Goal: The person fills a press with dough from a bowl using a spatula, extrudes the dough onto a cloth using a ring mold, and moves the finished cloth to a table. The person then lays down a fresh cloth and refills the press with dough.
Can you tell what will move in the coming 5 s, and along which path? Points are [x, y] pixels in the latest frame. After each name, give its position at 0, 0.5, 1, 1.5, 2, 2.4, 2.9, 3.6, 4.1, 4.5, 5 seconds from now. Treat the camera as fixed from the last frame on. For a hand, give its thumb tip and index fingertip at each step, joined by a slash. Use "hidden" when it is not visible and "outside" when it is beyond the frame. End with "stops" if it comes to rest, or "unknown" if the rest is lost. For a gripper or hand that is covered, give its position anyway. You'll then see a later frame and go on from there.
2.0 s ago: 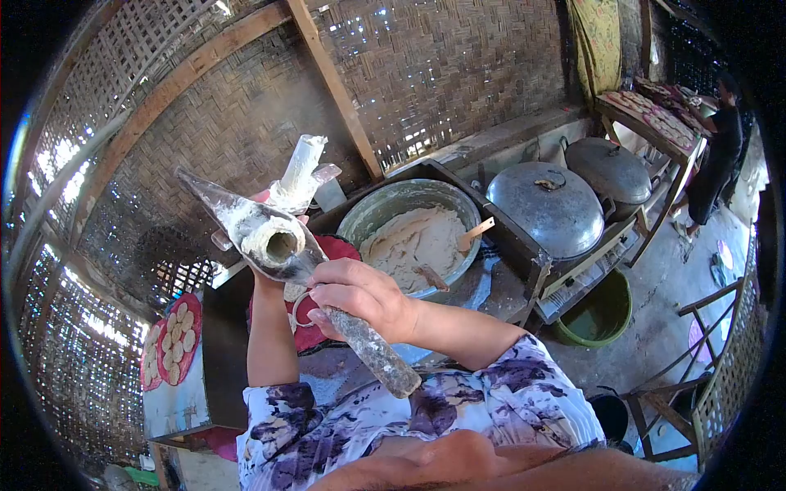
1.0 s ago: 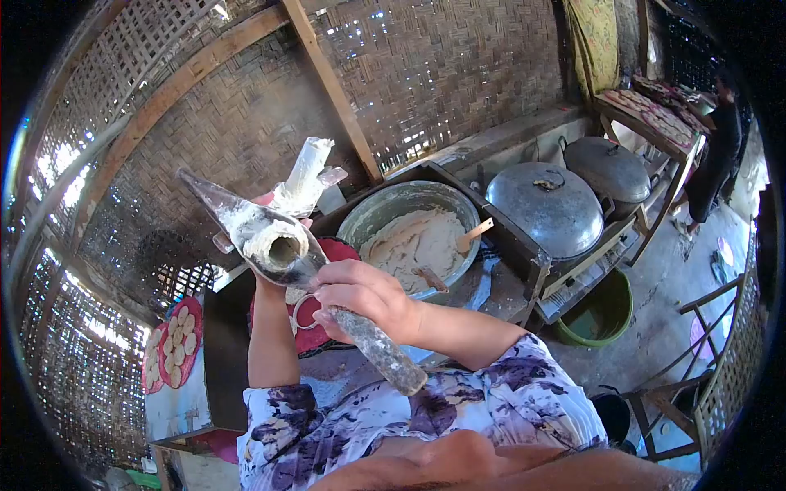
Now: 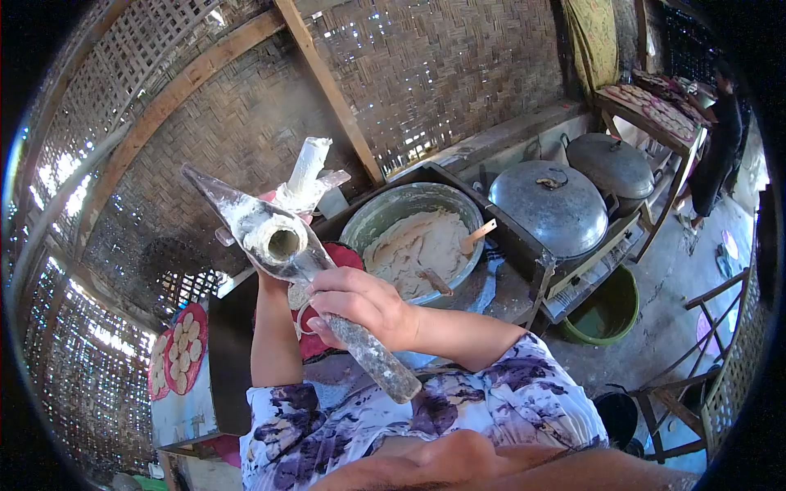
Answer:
knife with flour-crusted handle: [356, 341] [354, 335] [354, 339] [352, 341] [363, 348] [359, 338] [360, 338] [360, 345] [360, 344] [363, 339] [392, 355]
left hand: [309, 219]/[277, 196] [310, 224]/[278, 199] [300, 223]/[275, 199] [287, 223]/[275, 202] [263, 221]/[272, 203] [278, 223]/[274, 201] [308, 228]/[278, 207] [312, 225]/[276, 203] [313, 229]/[278, 203] [315, 230]/[281, 205] [294, 217]/[265, 202]
right hand: [314, 323]/[316, 298] [315, 315]/[319, 290] [314, 317]/[317, 296] [312, 322]/[313, 301] [317, 326]/[321, 302] [318, 320]/[323, 297] [317, 319]/[321, 296] [315, 326]/[319, 303] [317, 325]/[320, 300] [318, 321]/[324, 295] [343, 346]/[350, 317]

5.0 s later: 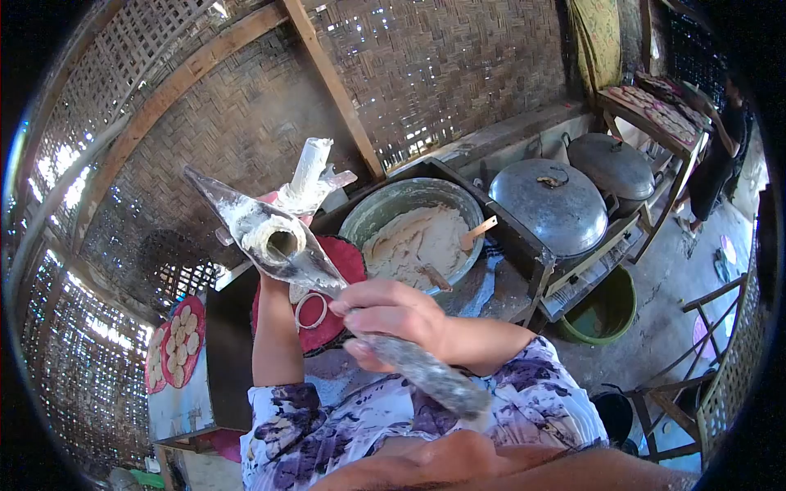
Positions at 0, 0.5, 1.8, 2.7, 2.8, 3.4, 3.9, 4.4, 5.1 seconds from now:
wooden press base with metal barrel: [274, 239] [216, 260] [355, 274] [256, 298] [230, 319] [193, 398] [181, 380] [188, 366] [189, 374]
wooden press handle with white plunger: [302, 194] [271, 208] [413, 228] [276, 253] [236, 275] [192, 361] [213, 351] [221, 345] [219, 356]
knife with flour-crusted handle: [395, 352] [554, 293] [478, 240] [577, 290] [546, 302] hidden hidden hidden hidden
metal spatula with brown handle: [430, 273] [430, 273] [430, 273] [430, 273] [430, 273] [430, 273] [426, 270] [451, 212] [416, 238]
left hand: [296, 211]/[266, 196] [219, 239]/[227, 225] [360, 254]/[395, 236] [244, 286]/[274, 255] [216, 312]/[231, 278] [181, 402]/[181, 363] [185, 391]/[187, 372] [194, 369]/[192, 354] [195, 375]/[189, 358]
right hand: [345, 342]/[353, 314] [536, 287]/[541, 282] [482, 221]/[470, 235] [577, 274]/[566, 283] [567, 296]/[554, 298] [503, 249]/[500, 249] [427, 286]/[435, 276] [458, 219]/[462, 218] [413, 244]/[420, 242]

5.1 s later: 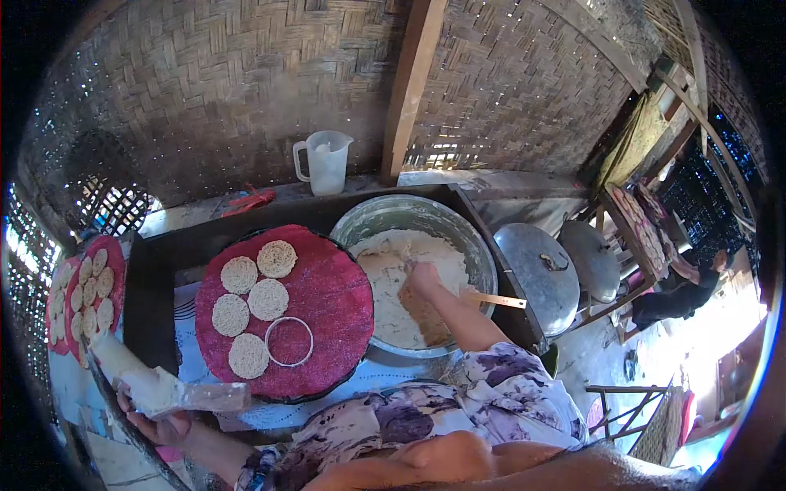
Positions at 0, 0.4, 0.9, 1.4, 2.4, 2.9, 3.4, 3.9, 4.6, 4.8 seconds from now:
wooden press base with metal barrel: [123, 420] [135, 440] [193, 423] [428, 347] [428, 303] [403, 297] [428, 311] [420, 311] [422, 320] [421, 324]
wooden press handle with white plunger: [160, 392] [180, 403] [288, 418] [343, 396] [421, 356] [408, 349] [424, 354] [418, 356] [420, 362] [420, 366]
metal spatula with brown handle: [410, 266] [384, 290] [470, 278] [520, 306] [504, 317] [531, 274] [529, 307] [499, 329] [503, 335] [502, 339]
left hand: [131, 420]/[118, 392] [146, 434]/[126, 404] [243, 404]/[230, 378] [443, 350]/[442, 319] [438, 310]/[427, 286] [416, 282]/[428, 273] [443, 312]/[444, 291] [434, 295]/[440, 285] [441, 311]/[444, 292] [442, 298]/[452, 294]
right hand: [407, 273]/[413, 272] [392, 292]/[394, 291] [486, 298]/[483, 297] [556, 308]/[546, 291] [533, 329]/[541, 319] [557, 295]/[568, 284] [543, 321]/[549, 303] [510, 339]/[507, 334] [503, 344]/[506, 343] [522, 348]/[517, 347]

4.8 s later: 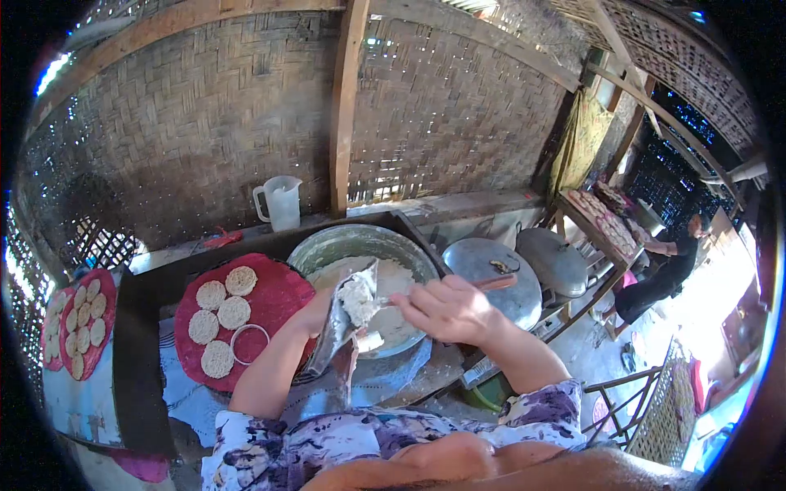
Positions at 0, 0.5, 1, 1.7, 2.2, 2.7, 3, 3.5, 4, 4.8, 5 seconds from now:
wooden press base with metal barrel: [348, 309] [360, 283] [331, 260] [338, 270] [330, 277] [283, 263] [293, 262] [276, 260] [286, 263] [133, 426] outside
wooden press handle with white plunger: [352, 347] [375, 337] [354, 308] [358, 309] [350, 320] [328, 313] [324, 317] [327, 304] [344, 268] [175, 373] [159, 469]
metal spatula with brown handle: [399, 300] [404, 287] [394, 304] [411, 281] [413, 298] [435, 286] [376, 307] [388, 324] [402, 321] [395, 319] [423, 321]
left hand: [360, 284]/[373, 283] [363, 276]/[365, 262] [329, 252]/[339, 248] [338, 258]/[347, 253] [345, 263]/[346, 250] [306, 287]/[307, 267] [289, 286]/[299, 283] [285, 277]/[294, 269] [311, 251]/[303, 231] [143, 412]/[129, 398] outside/[136, 482]
right hand: [417, 304]/[407, 300] [407, 303]/[411, 295] [394, 317]/[402, 307] [418, 291]/[422, 288] [419, 308]/[420, 301] [436, 302]/[436, 296] [381, 316]/[383, 306] [395, 334]/[396, 325] [410, 328]/[407, 329] [378, 332]/[376, 315] [339, 337]/[340, 329]

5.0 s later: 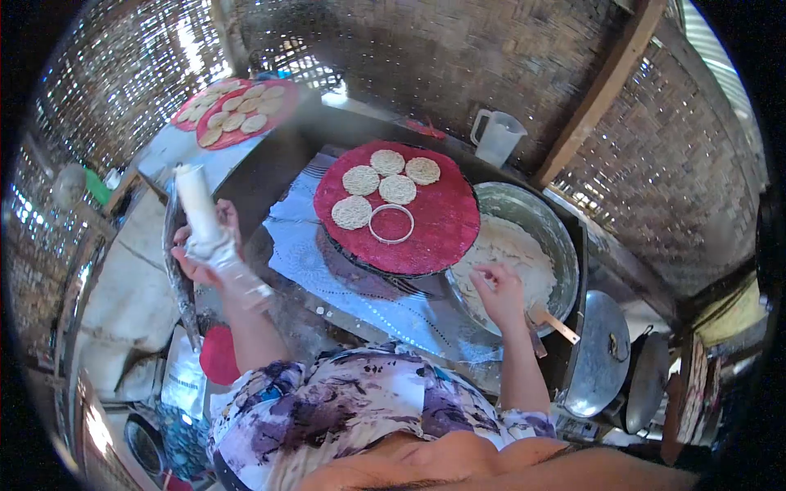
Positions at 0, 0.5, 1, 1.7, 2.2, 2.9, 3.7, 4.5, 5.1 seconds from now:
wooden press base with metal barrel: [176, 264] [151, 274] [168, 207] [192, 171] [216, 156] [289, 127] [219, 142] [263, 127] [330, 172]
wooden press handle with white plunger: [214, 249] [192, 280] [205, 223] [225, 195] [244, 185] [314, 190] [248, 185] [293, 174] [382, 167]
white ring mold: [391, 223] [388, 223] [391, 212] [352, 174] [352, 174] [352, 174] [380, 221] stops
round red cloth: [397, 206] [397, 206] [397, 206] [397, 206] [389, 206] [378, 204] stops
left hand: [171, 256]/[179, 243] [151, 282]/[155, 265] [168, 215]/[174, 202] [191, 183]/[198, 172] [211, 171]/[219, 160] [284, 170]/[290, 152] [216, 166]/[220, 156] [263, 160]/[266, 142] [341, 190]/[352, 162]
right hand: [472, 279]/[478, 273] [404, 215]/[421, 220] [427, 216]/[439, 222] [479, 220]/[493, 225] [443, 260]/[436, 265] [365, 187]/[292, 196] [397, 221]/[413, 232] [341, 181]/[285, 204] [367, 173]/[410, 138]

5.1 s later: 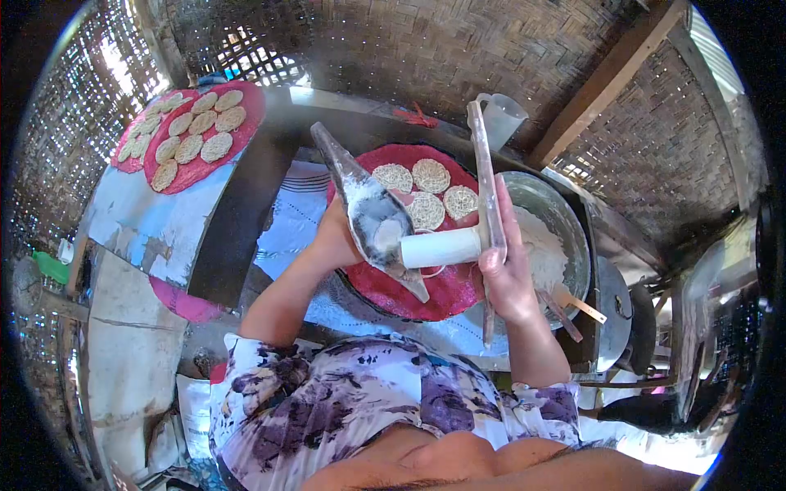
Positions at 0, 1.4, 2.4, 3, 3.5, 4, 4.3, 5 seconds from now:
wooden press base with metal barrel: [375, 221] [436, 256] [428, 222] [428, 240] [451, 235] [332, 232] [267, 250] [280, 240]
wooden press handle with white plunger: [485, 233] [515, 230] [450, 201] [451, 229] [475, 221] [304, 217] [233, 240] [244, 238]
left hand: [397, 244]/[403, 204] [416, 178]/[454, 71] [363, 105]/[392, 112] [363, 130]/[391, 140] [378, 123]/[421, 129] [341, 208]/[340, 197] [290, 224]/[283, 219] [307, 226]/[295, 223]
right hand: [484, 254]/[499, 182] [557, 280]/[465, 296] [482, 238]/[467, 238] [474, 268]/[467, 266] [509, 267]/[495, 254] [454, 243]/[460, 243] stops

